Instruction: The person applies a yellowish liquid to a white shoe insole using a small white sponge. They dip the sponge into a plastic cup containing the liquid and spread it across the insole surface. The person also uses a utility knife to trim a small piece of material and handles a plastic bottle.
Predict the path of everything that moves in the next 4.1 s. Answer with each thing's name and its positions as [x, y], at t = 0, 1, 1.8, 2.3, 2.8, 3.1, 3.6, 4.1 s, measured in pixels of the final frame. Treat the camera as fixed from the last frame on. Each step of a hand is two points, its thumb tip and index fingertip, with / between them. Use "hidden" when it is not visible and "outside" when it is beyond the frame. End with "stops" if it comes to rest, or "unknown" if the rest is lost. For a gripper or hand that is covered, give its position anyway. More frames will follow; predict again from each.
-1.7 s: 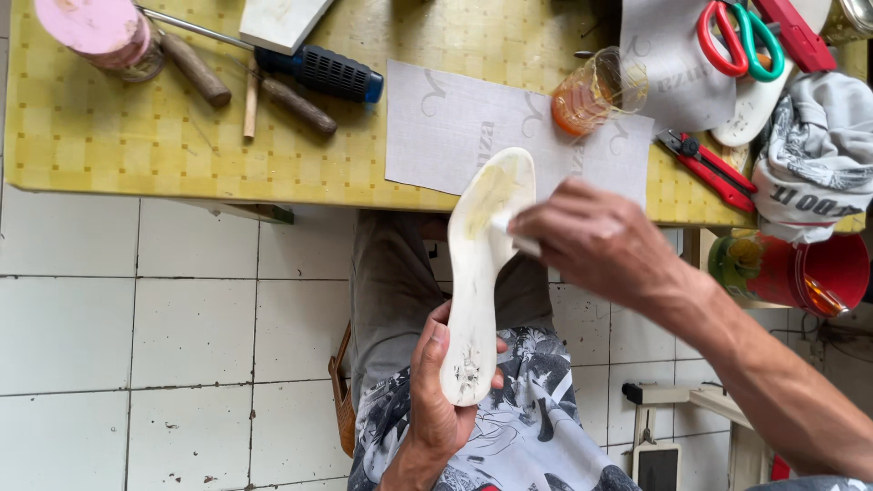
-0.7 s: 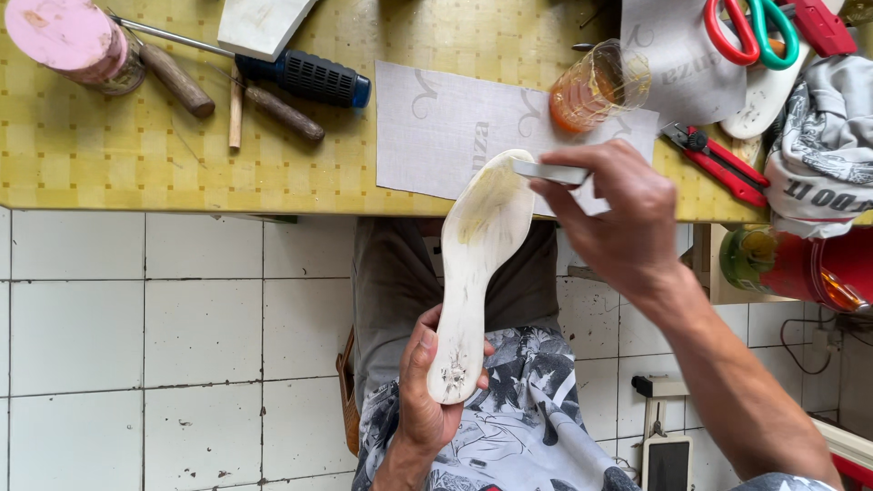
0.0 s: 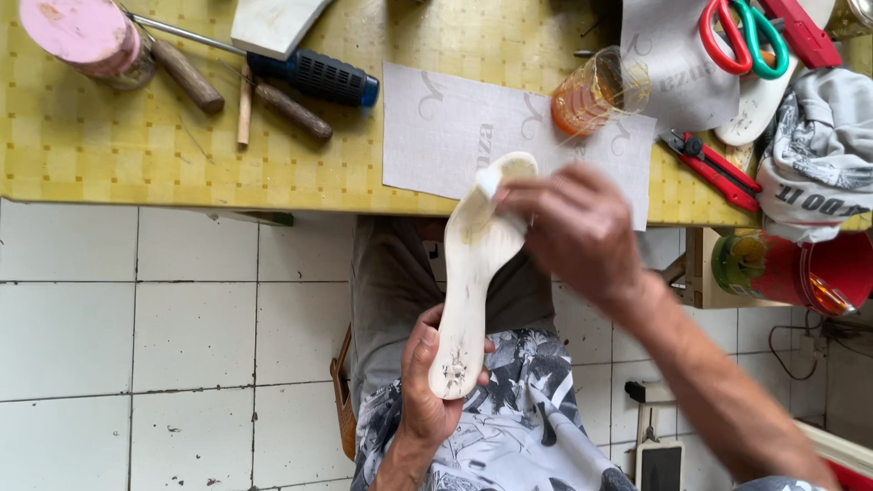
small white sponge applicator: [496, 190] [583, 167] [534, 181] [475, 258] [527, 183] [555, 178] [628, 171] [617, 72]
right hand: [494, 203]/[508, 209] [567, 184]/[573, 164] [514, 186]/[523, 169] [472, 266]/[469, 254] [528, 200]/[527, 191] [548, 198]/[544, 178] [619, 193]/[620, 160] [613, 82]/[613, 64]

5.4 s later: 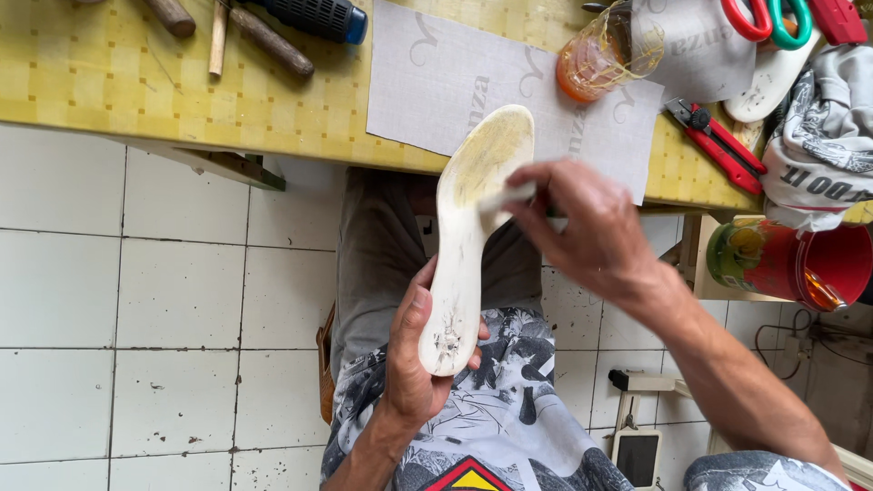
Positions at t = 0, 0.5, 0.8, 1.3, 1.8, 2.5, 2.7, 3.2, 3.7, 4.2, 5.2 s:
small white sponge applicator: [507, 199] [533, 178] [539, 184] [524, 233] [560, 153] [595, 130] [604, 170] [640, 29] [690, 9] [656, 132] [477, 200]
left hand: [423, 295]/[454, 257] [423, 297]/[449, 260] [417, 296]/[445, 259] [418, 293]/[446, 258] [410, 293]/[440, 260] [399, 290]/[433, 259] [409, 293]/[440, 260] [406, 287]/[446, 260] [421, 289]/[455, 265] [421, 299]/[462, 263] [420, 283]/[453, 256]
right hand: [508, 203]/[517, 183] [528, 190]/[532, 172] [533, 203]/[536, 177] [535, 249]/[518, 231] [572, 174]/[558, 153] [599, 148]/[594, 121] [602, 188]/[597, 166] [629, 38]/[634, 23] [689, 12]/outside [666, 141]/[651, 111] [477, 209]/[469, 190]

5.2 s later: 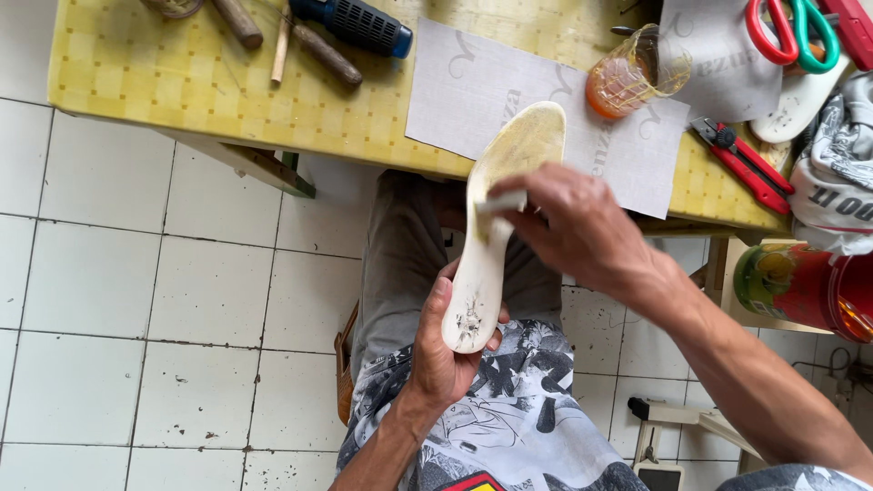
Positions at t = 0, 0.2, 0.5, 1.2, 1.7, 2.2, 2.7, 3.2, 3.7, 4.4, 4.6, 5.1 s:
white shoe insole: [484, 235] [486, 224] [487, 223] [483, 229] [487, 227] [490, 226] [486, 228] [489, 228] [485, 220] stops
small white sponge applicator: [502, 205] [510, 242] [499, 254] [490, 173] [515, 141] [527, 162] [554, 123] [582, 160] [494, 234] [522, 257] [514, 244] [533, 210]
right hand: [502, 214]/[495, 195] [505, 257]/[499, 238] [498, 273]/[486, 253] [477, 196]/[484, 171] [517, 152]/[511, 145] [512, 175]/[520, 156] [551, 135]/[554, 127] [579, 185]/[568, 162] [490, 255]/[480, 230] [507, 272]/[501, 252] [515, 257]/[503, 245] [522, 220]/[514, 199]

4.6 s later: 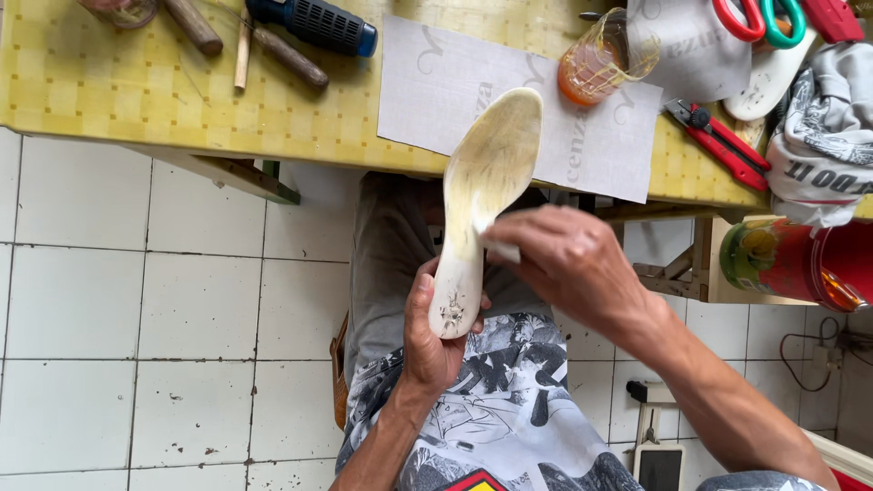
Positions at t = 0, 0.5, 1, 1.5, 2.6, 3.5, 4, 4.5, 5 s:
white shoe insole: [471, 213] [467, 212] [467, 216] [468, 222] [470, 214] [471, 203] [467, 201] [470, 196] [468, 187]
small white sponge applicator: [495, 239] [510, 203] [561, 159] [583, 123] [638, 31] [524, 238] [475, 300] [493, 264] [463, 224]
left hand: [426, 278]/[452, 255] [425, 278]/[451, 256] [425, 281]/[451, 258] [425, 287]/[450, 262] [420, 273]/[465, 263] [422, 266]/[468, 248] [420, 261]/[472, 251] [426, 259]/[474, 253] [428, 260]/[472, 253]
right hand: [497, 251]/[484, 240] [500, 214]/[491, 194] [545, 164]/[541, 145] [566, 138]/[574, 112] [617, 47]/[625, 31] [524, 253]/[509, 237] [466, 318]/[462, 296] [475, 278]/[476, 248] [452, 244]/[458, 224]

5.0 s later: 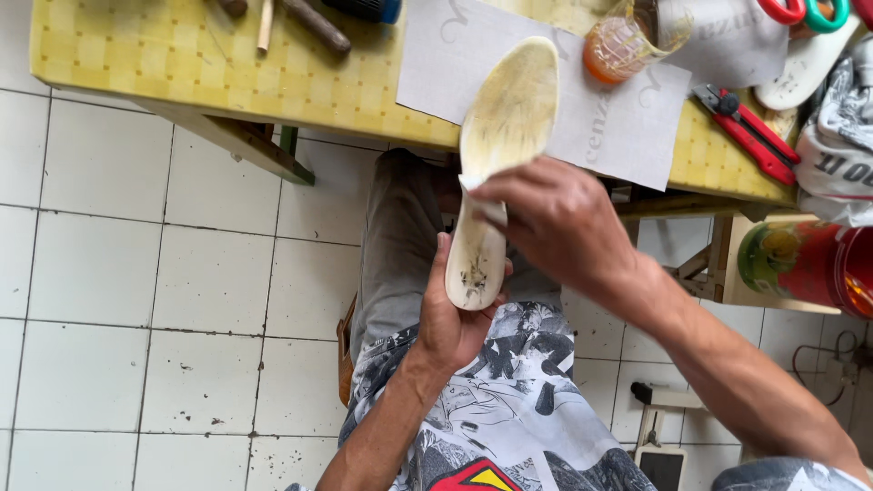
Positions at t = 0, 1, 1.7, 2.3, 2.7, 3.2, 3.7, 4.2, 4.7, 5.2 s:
white shoe insole: [488, 164] [492, 176] [484, 183] [485, 172] stops
small white sponge applicator: [483, 198] [700, 102] outside [666, 163] [506, 241] [520, 206] [538, 137] [519, 125] [477, 268] [488, 229]
left hand: [442, 236]/[487, 232] [443, 238]/[484, 217] [433, 238]/[475, 220] [439, 237]/[484, 221] [435, 232]/[481, 215] [432, 232]/[484, 227] [433, 234]/[474, 219] [433, 234]/[480, 225] stops
right hand: [470, 217]/[477, 197] [678, 117]/[691, 93] outside [683, 166]/[673, 138] [508, 259]/[499, 227] [509, 220]/[509, 194] [524, 148]/[527, 129] [506, 142]/[504, 118] [468, 284]/[458, 257] [478, 248]/[474, 224]

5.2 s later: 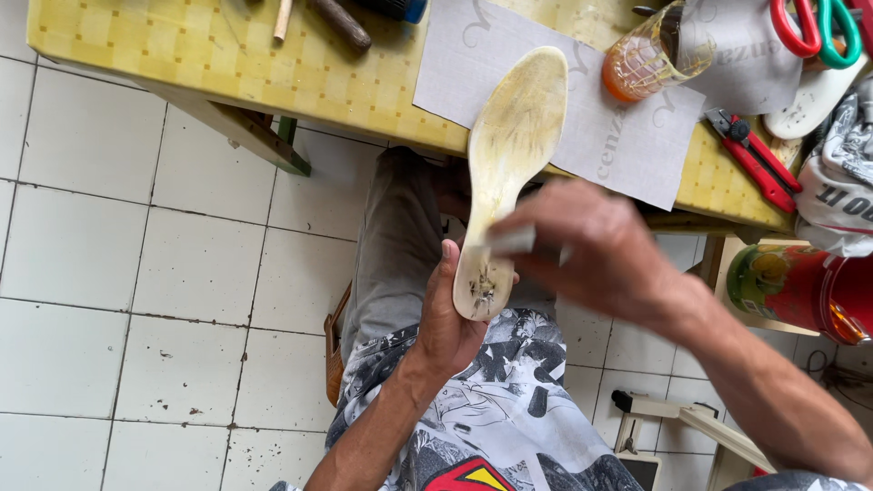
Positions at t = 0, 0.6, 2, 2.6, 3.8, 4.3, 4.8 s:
small white sponge applicator: [507, 243] [554, 130] [486, 329] [498, 352] [470, 291] [482, 329] [528, 155]
left hand: [447, 244]/[494, 237] [440, 247]/[494, 237] [436, 235]/[494, 232] [436, 228]/[488, 219] [437, 230]/[498, 225] [434, 233]/[498, 241] [434, 240]/[485, 225]
right hand: [495, 261]/[493, 237] [537, 152]/[550, 117] [485, 338]/[467, 328] [511, 373]/[489, 356] [484, 305]/[464, 288] [484, 346]/[469, 329] [522, 178]/[519, 151]

